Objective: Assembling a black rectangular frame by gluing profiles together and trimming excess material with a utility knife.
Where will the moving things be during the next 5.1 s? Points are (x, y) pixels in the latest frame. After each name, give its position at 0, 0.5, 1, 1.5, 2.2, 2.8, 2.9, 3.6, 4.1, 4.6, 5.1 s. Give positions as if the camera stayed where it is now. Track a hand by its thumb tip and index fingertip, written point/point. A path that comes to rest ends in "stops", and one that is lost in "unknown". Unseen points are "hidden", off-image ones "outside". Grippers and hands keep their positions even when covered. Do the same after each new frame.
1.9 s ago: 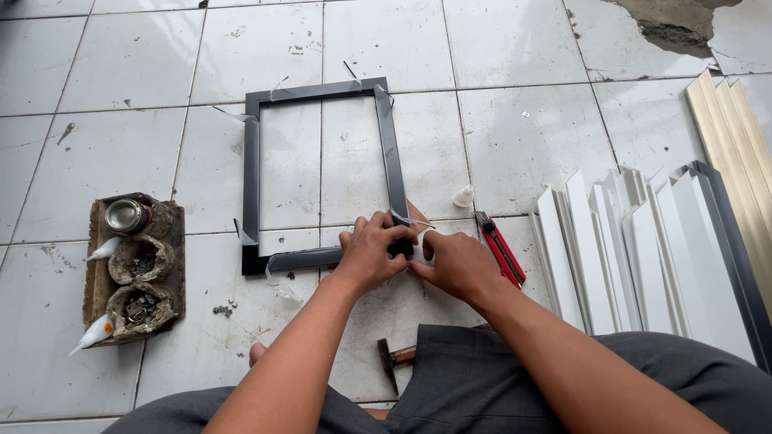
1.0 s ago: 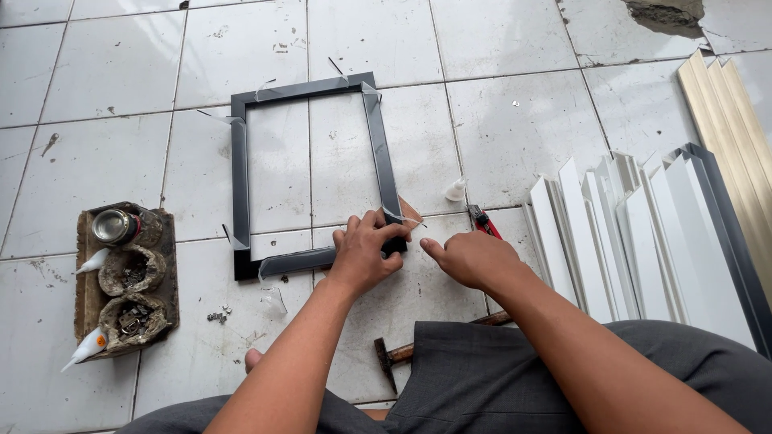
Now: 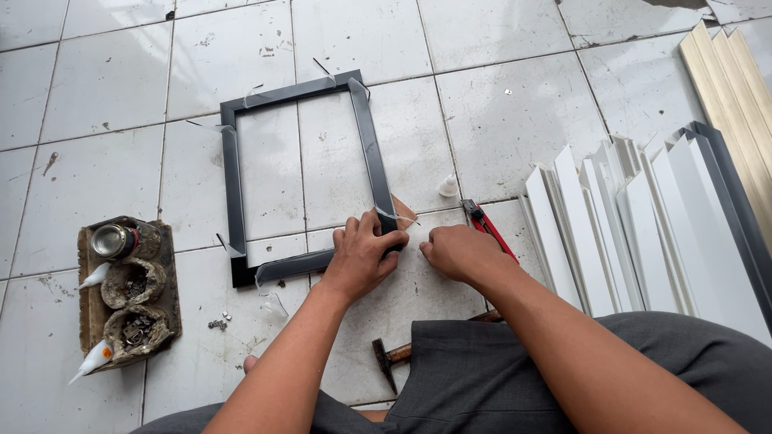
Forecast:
black rectangular frame: (308, 175) (308, 175) (308, 175) (308, 175) (308, 175) (308, 181) (307, 180) (303, 195) (313, 179) (316, 140) (336, 44)
left hand: (393, 253)/(402, 240) (398, 252)/(399, 244) (404, 246)/(400, 241) (408, 249)/(400, 242) (338, 175)/(349, 206) (312, 268)/(327, 241) (314, 264)/(330, 238) (280, 286)/(312, 257) (278, 242)/(295, 260) (310, 248)/(290, 238) (297, 214)/(276, 196)
right hand: (431, 247)/(436, 249) (430, 248)/(437, 252) (429, 248)/(436, 253) (428, 250)/(436, 255) (425, 248)/(433, 254) (428, 243)/(429, 253) (424, 241)/(426, 255) (397, 185)/(382, 216) (392, 204)/(396, 218) (380, 209)/(376, 206) (390, 184)/(386, 172)

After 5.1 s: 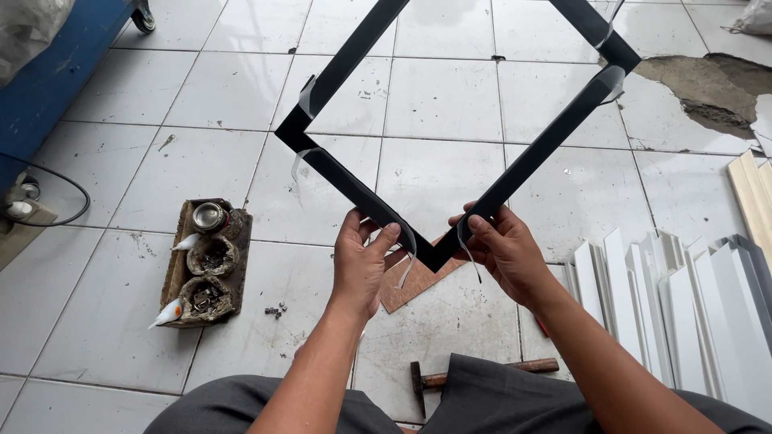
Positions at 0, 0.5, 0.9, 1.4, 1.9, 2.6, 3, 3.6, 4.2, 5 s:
black rectangular frame: (452, 102) (471, 98) (509, 98) (544, 155) (583, 200) (583, 229) (579, 239) stops
small white glue bottle: (506, 239) (506, 239) (506, 239) (506, 239) (506, 239) (476, 240) (472, 252) (470, 252) stops
left hand: (398, 225)/(380, 207) (394, 225)/(375, 201) (428, 255)/(394, 182) (437, 252)/(415, 215) (443, 257)/(424, 222) (441, 264)/(431, 233) stops
right hand: (475, 218)/(469, 209) (470, 229)/(467, 214) (455, 241)/(456, 224) (441, 260)/(443, 240) (530, 240)/(523, 216) (471, 251)/(467, 242) (466, 263)/(460, 247) (462, 264)/(457, 254) stops

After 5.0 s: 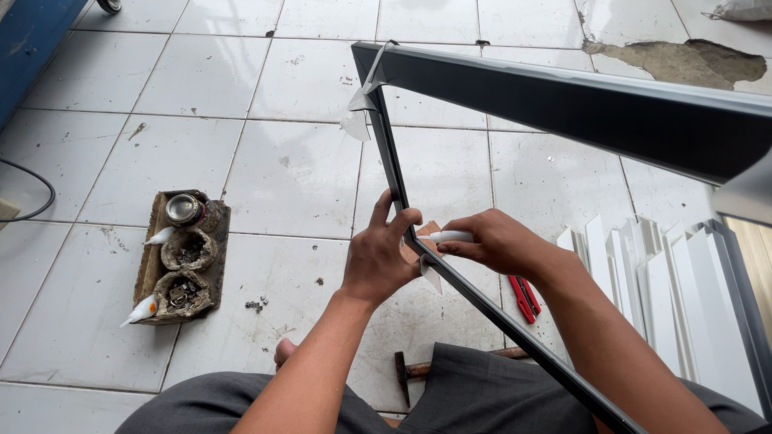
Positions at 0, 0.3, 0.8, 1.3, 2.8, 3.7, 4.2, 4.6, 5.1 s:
black rectangular frame: (561, 223) (560, 222) (556, 214) (553, 213) (556, 195) (509, 143) (254, 204) (203, 280) (206, 279)
small white glue bottle: (451, 236) (452, 237) (468, 220) (467, 221) (467, 222) (465, 222) (463, 219) (474, 217) (471, 221)
left hand: (424, 253)/(417, 222) (425, 253)/(418, 222) (425, 251)/(415, 220) (424, 249)/(413, 218) (422, 251)/(411, 220) (421, 257)/(402, 227) (411, 241)/(403, 225) stops
right hand: (444, 249)/(440, 244) (445, 249)/(441, 246) (461, 231)/(455, 220) (462, 234)/(455, 221) (461, 235)/(456, 222) (460, 236)/(454, 223) (456, 234)/(448, 219) (465, 230)/(457, 217) (462, 236)/(454, 225)

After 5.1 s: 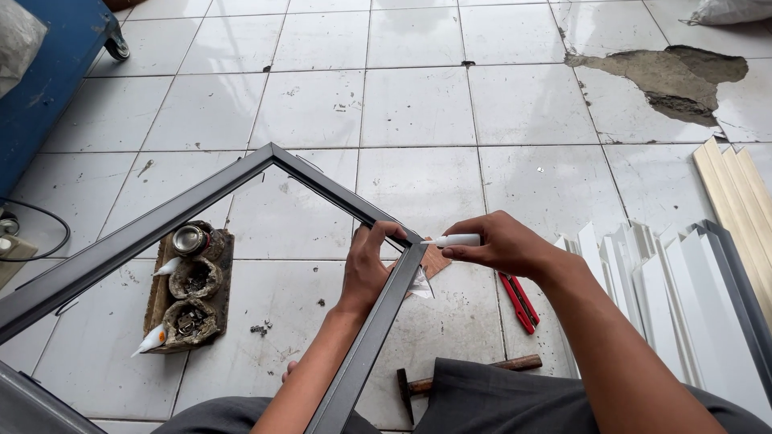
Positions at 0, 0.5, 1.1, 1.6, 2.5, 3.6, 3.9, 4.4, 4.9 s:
black rectangular frame: (203, 311) (202, 312) (201, 310) (199, 311) (194, 312) (206, 312) (202, 313) (208, 269) (431, 123)
small white glue bottle: (458, 240) (456, 241) (459, 241) (457, 241) (454, 240) (485, 242) stops
left hand: (408, 259)/(406, 239) (410, 257)/(407, 238) (411, 256)/(407, 240) (408, 256)/(405, 239) (406, 259)/(403, 240) (408, 260)/(405, 238) (407, 260)/(403, 239) (394, 270)/(397, 252) (368, 219)/(350, 230)
right hand: (450, 256)/(443, 244) (447, 255)/(442, 244) (450, 253)/(447, 249) (449, 253)/(446, 249) (448, 253)/(442, 248) (483, 260)/(479, 234) (507, 249)/(501, 218) (388, 290)/(373, 272) (467, 203)/(448, 206)

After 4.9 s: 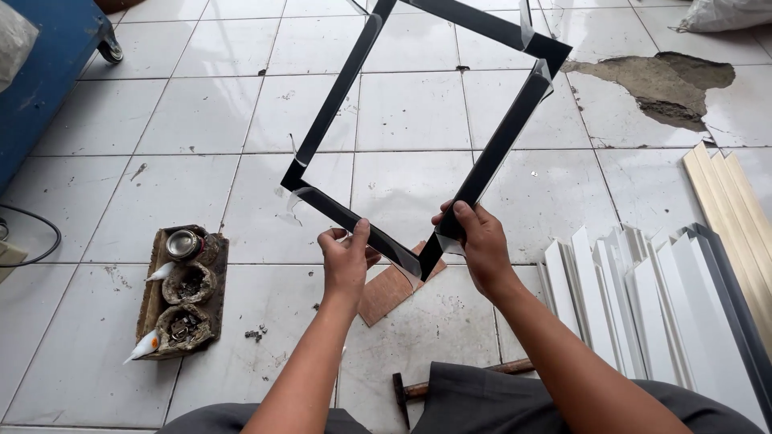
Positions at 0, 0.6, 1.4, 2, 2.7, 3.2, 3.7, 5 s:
black rectangular frame: (425, 127) (387, 193) (374, 182) (379, 181) (378, 188) stops
left hand: (363, 222)/(345, 232) (356, 228)/(348, 234) (422, 273)/(403, 245) (428, 253)/(404, 248) (389, 251)/(396, 262) (380, 253)/(386, 265) (384, 254)/(390, 266) (394, 256)/(398, 266)
right hand: (461, 205)/(442, 208) (447, 213)/(428, 221) (425, 258)/(411, 235) (431, 229)/(418, 239) (414, 238)/(421, 265) (416, 308)/(416, 292) (420, 238)/(421, 273) (417, 236)/(416, 255)

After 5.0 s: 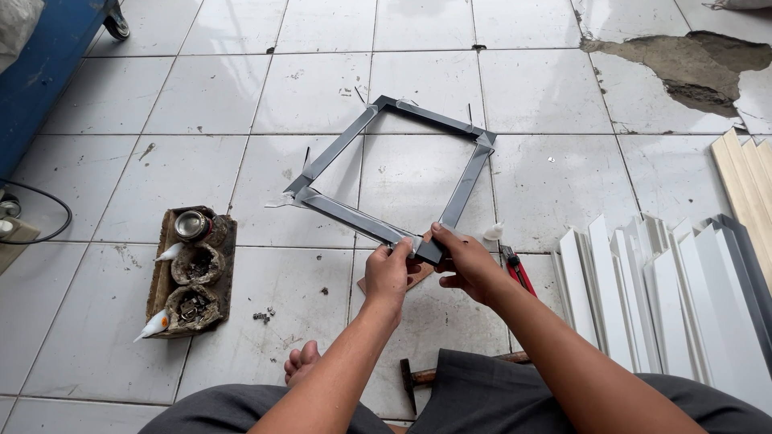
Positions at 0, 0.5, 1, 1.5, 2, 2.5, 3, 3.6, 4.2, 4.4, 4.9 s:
left hand: (409, 244)/(412, 254) (396, 238)/(407, 252) (380, 233)/(407, 246) (378, 231)/(403, 244) (381, 228)/(404, 244) (378, 230)/(400, 242) (387, 239)/(406, 254) (369, 221)/(385, 239) (358, 219)/(375, 234) (358, 216)/(375, 234) (366, 219)/(382, 239)
right hand: (432, 224)/(430, 244) (428, 224)/(423, 251) (425, 228)/(425, 263) (423, 300)/(421, 286) (414, 256)/(438, 270) (469, 225)/(426, 228) (435, 231)/(437, 239) (437, 294)/(422, 256) (431, 265)/(430, 260) (433, 270)/(426, 263) (446, 294)/(423, 264)

